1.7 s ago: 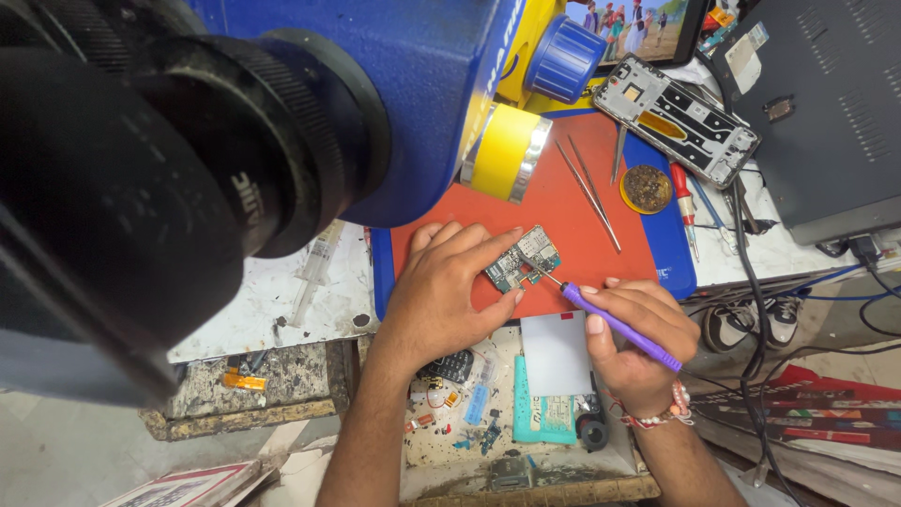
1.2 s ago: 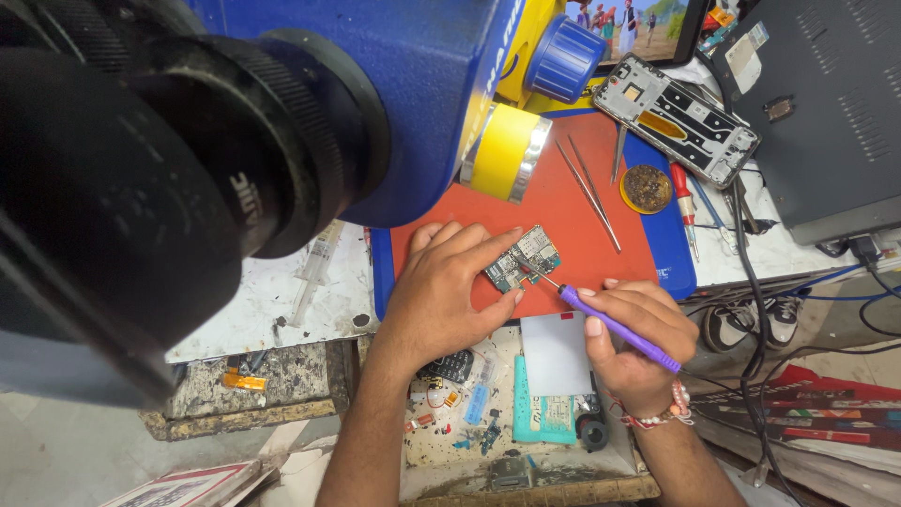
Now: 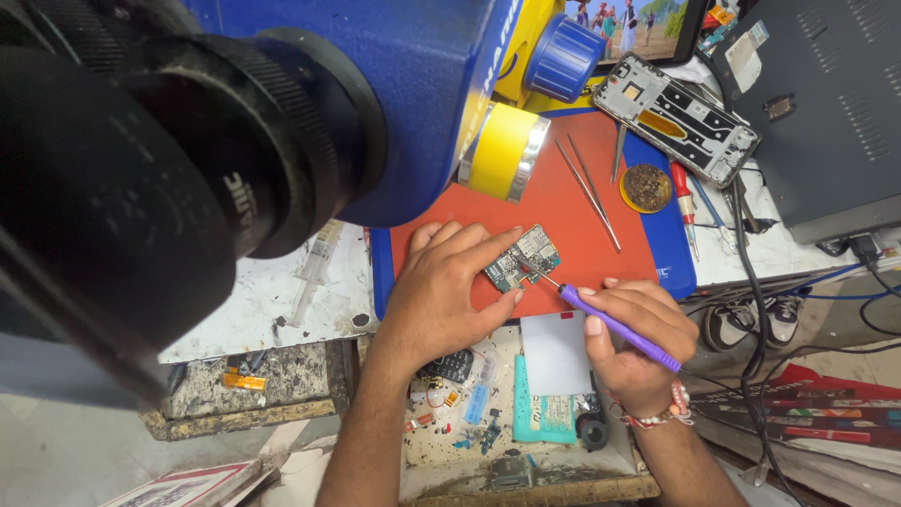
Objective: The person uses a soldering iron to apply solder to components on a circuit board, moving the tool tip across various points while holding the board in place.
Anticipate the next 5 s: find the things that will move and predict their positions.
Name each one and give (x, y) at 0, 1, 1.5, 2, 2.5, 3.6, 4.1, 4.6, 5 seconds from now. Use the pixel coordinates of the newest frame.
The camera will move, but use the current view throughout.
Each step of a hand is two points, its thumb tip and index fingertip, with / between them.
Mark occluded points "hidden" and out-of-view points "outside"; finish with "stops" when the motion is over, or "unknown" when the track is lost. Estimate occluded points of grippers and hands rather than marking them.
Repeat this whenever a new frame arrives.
small green circuit board: (522, 259) (523, 253) (523, 251) (505, 264) (517, 272) (517, 264) stops
left hand: (513, 297)/(518, 230) (507, 283)/(512, 209) (498, 274)/(503, 213) (485, 246)/(486, 221) (527, 320)/(520, 210) (518, 304)/(518, 207) (507, 298)/(520, 204) (507, 298)/(527, 209) (508, 299)/(528, 209)
right hand: (591, 310)/(588, 291) (608, 312)/(612, 291) stops

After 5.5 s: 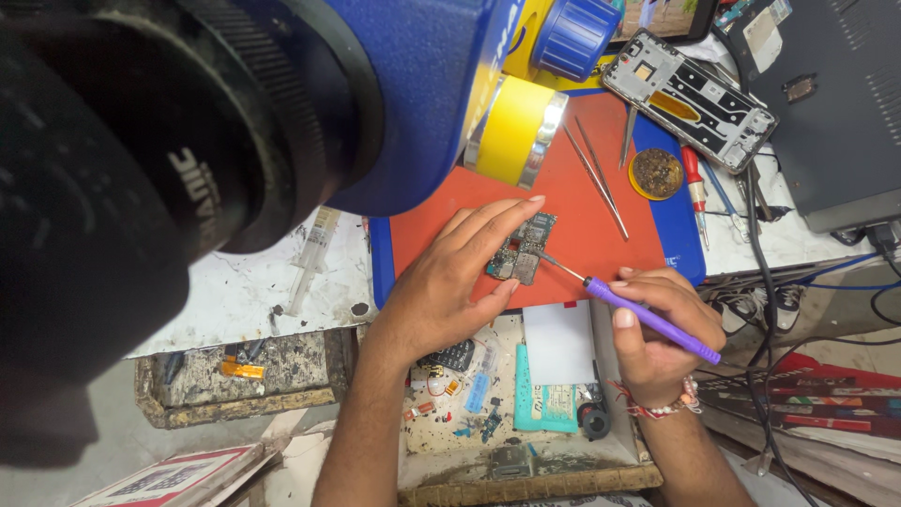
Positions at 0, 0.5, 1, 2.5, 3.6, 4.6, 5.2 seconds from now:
small green circuit board: (522, 248) (522, 249) (522, 248) (494, 245) (530, 248) (519, 244) (524, 254)
left hand: (512, 289)/(535, 196) (513, 289)/(537, 196) (513, 288)/(536, 196) (484, 277)/(496, 201) (539, 297)/(534, 187) (535, 295)/(523, 180) (540, 303)/(532, 195)
right hand: (619, 303)/(624, 285) (619, 305)/(622, 286) (618, 302)/(621, 284) (616, 311)/(617, 293) (622, 293)/(624, 273) (609, 291)/(612, 271) (612, 282)/(614, 261)

